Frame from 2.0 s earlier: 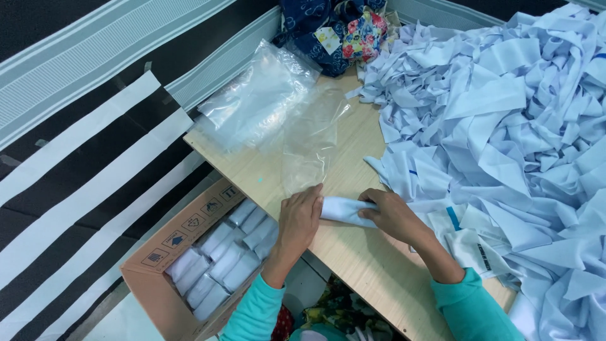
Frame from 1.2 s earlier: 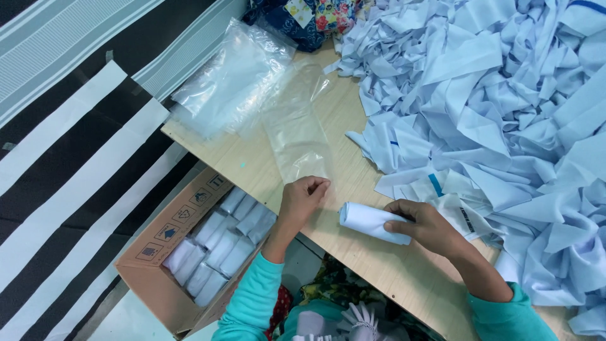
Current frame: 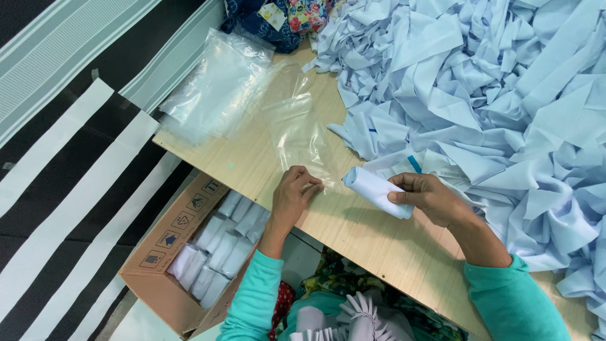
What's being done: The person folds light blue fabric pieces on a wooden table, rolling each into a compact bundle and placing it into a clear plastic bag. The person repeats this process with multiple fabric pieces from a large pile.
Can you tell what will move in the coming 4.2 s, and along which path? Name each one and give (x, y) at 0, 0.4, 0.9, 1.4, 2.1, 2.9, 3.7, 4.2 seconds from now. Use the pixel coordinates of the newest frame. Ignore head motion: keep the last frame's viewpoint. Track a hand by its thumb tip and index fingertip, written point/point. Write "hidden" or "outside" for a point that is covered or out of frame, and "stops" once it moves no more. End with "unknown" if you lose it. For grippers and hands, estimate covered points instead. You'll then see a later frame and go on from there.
rolled light blue fabric bundle: (378, 192) (372, 199) (369, 200) (367, 193) (345, 179) (324, 161) (296, 148) (295, 144)
clear plastic bag: (299, 144) (291, 152) (298, 164) (285, 164) (283, 162) (280, 162) (279, 160) (284, 163)
left hand: (321, 185)/(318, 183) (325, 182)/(322, 185) (334, 187)/(332, 189) (335, 186)/(326, 160) (343, 198)/(335, 163) (346, 201)/(333, 163) (324, 180)/(315, 152) (320, 170)/(310, 138)
right hand: (388, 199)/(384, 190) (380, 205)/(376, 197) (378, 204)/(378, 196) (373, 195)/(375, 187) (347, 182)/(351, 175) (350, 176)/(353, 153) (330, 162)/(345, 128) (331, 161)/(348, 127)

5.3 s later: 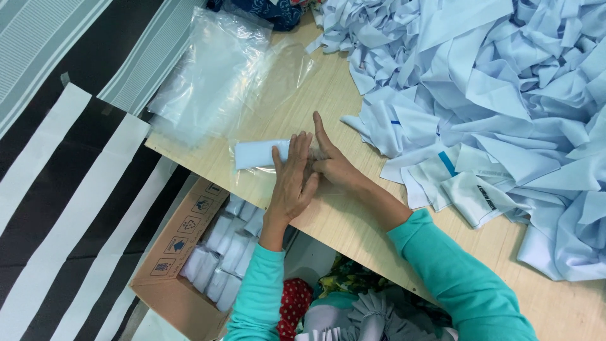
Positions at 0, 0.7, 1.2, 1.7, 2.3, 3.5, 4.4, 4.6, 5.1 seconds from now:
rolled light blue fabric bundle: (264, 154) (274, 153) (277, 160) (286, 157) (334, 171) hidden hidden hidden hidden
clear plastic bag: (284, 168) (304, 164) (319, 167) (302, 163) (343, 153) stops
left hand: (315, 175)/(310, 135) (292, 162)/(264, 137) (325, 173)/(319, 143) (336, 178)/(320, 146) (566, 269)/(592, 249) (554, 252)/(592, 230) (563, 249)/(591, 226) (573, 248)/(593, 225) (569, 260)/(583, 247)
right hand: (320, 165)/(326, 107) (344, 168)/(335, 114) (371, 173)/(361, 135) (433, 233)/(412, 203) outside outside outside outside outside

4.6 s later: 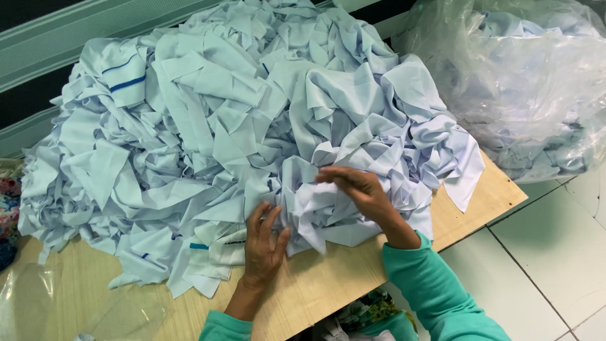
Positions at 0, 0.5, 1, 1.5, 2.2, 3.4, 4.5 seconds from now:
long pale fabric strip with curved edge: (322, 202) (323, 196) (308, 197) (341, 184) (331, 193) (331, 193) (338, 203)
long light blue fabric piece: (413, 89) (413, 89) (413, 89) (413, 89) (413, 89) (352, 128) (353, 159)
left hand: (285, 229)/(277, 209) (299, 231)/(296, 218) (244, 212)/(241, 206) (250, 212)/(243, 204) (306, 241)/(306, 212) (302, 240)/(301, 217) (298, 219)/(302, 211)
right hand: (339, 178)/(325, 168) (345, 188)/(341, 186) (353, 185)/(346, 169) (400, 141)/(406, 137) (367, 154)/(374, 134) (304, 176)/(294, 164) (438, 150)/(447, 123)

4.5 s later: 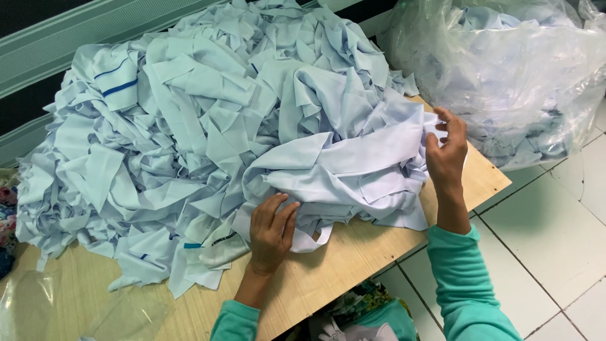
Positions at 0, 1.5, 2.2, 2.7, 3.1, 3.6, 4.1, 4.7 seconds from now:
long pale fabric strip with curved edge: (331, 194) (302, 291) (291, 313) (296, 293) (305, 286) (290, 294) (277, 305) (268, 315)
left hand: (294, 211)/(298, 203) outside outside (212, 338)/(201, 338) outside outside outside outside
right hand: (424, 139)/(431, 113) (359, 234)/(349, 230) (349, 287)/(340, 285) (364, 232)/(358, 229) (360, 223)/(356, 219) (298, 272)/(290, 269) (309, 267)/(304, 266) (344, 246)/(342, 241)

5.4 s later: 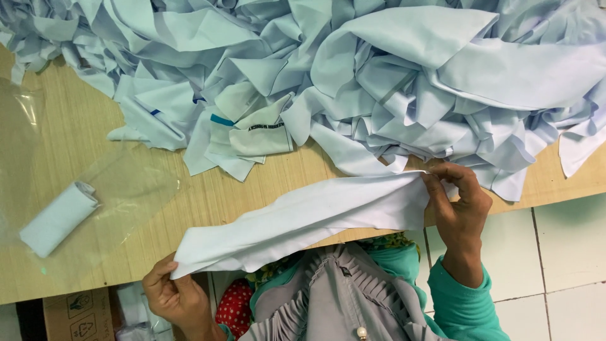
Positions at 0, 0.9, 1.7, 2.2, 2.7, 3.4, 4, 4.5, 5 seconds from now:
long pale fabric strip with curved edge: (303, 218) (293, 212) (273, 175) (270, 178) (271, 180) (270, 182) (298, 214) (301, 226) (295, 229)
left hand: (176, 265)/(172, 264) (181, 261)/(158, 243) (133, 237)/(125, 215) (130, 236)/(126, 222) (137, 241)/(132, 231) (153, 239)/(137, 234) (153, 256)/(150, 249) (163, 273)/(166, 268) (169, 257)/(152, 248)
right hand: (428, 177)/(437, 172) (379, 194)/(377, 171) (402, 145)/(404, 115) (397, 204)/(394, 197) (422, 198)/(415, 186) (419, 171)/(420, 164) (423, 186)/(430, 180) (420, 214)/(427, 196) (418, 198)/(425, 181)

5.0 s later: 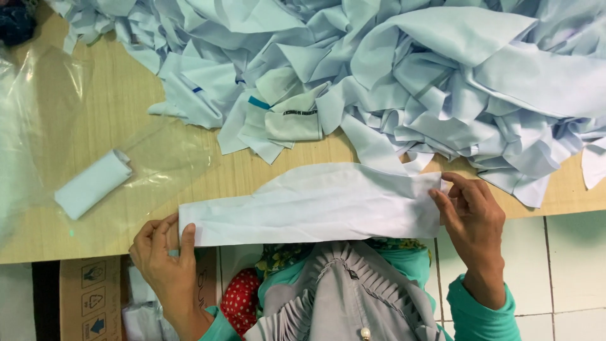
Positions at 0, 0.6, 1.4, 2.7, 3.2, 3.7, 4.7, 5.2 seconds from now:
long pale fabric strip with curved edge: (314, 209) (330, 202) stops
long light blue fabric piece: (488, 55) (488, 55) (488, 55) (488, 55) (488, 55) (541, 51) (459, 20) (411, 74)
left hand: (190, 226)/(175, 217) (320, 213)/(319, 200) (406, 223)/(411, 183) (395, 141)/(379, 104) (393, 71)/(385, 40) (377, 114)/(386, 78) outside (205, 96)/(227, 77)
right hand: (435, 192)/(443, 177) (407, 139)/(403, 129) (421, 187)/(435, 177) (466, 123)/(463, 118) (481, 84)/(474, 91) (519, 71)/(536, 39) (439, 1)/outside (517, 70)/(498, 44)

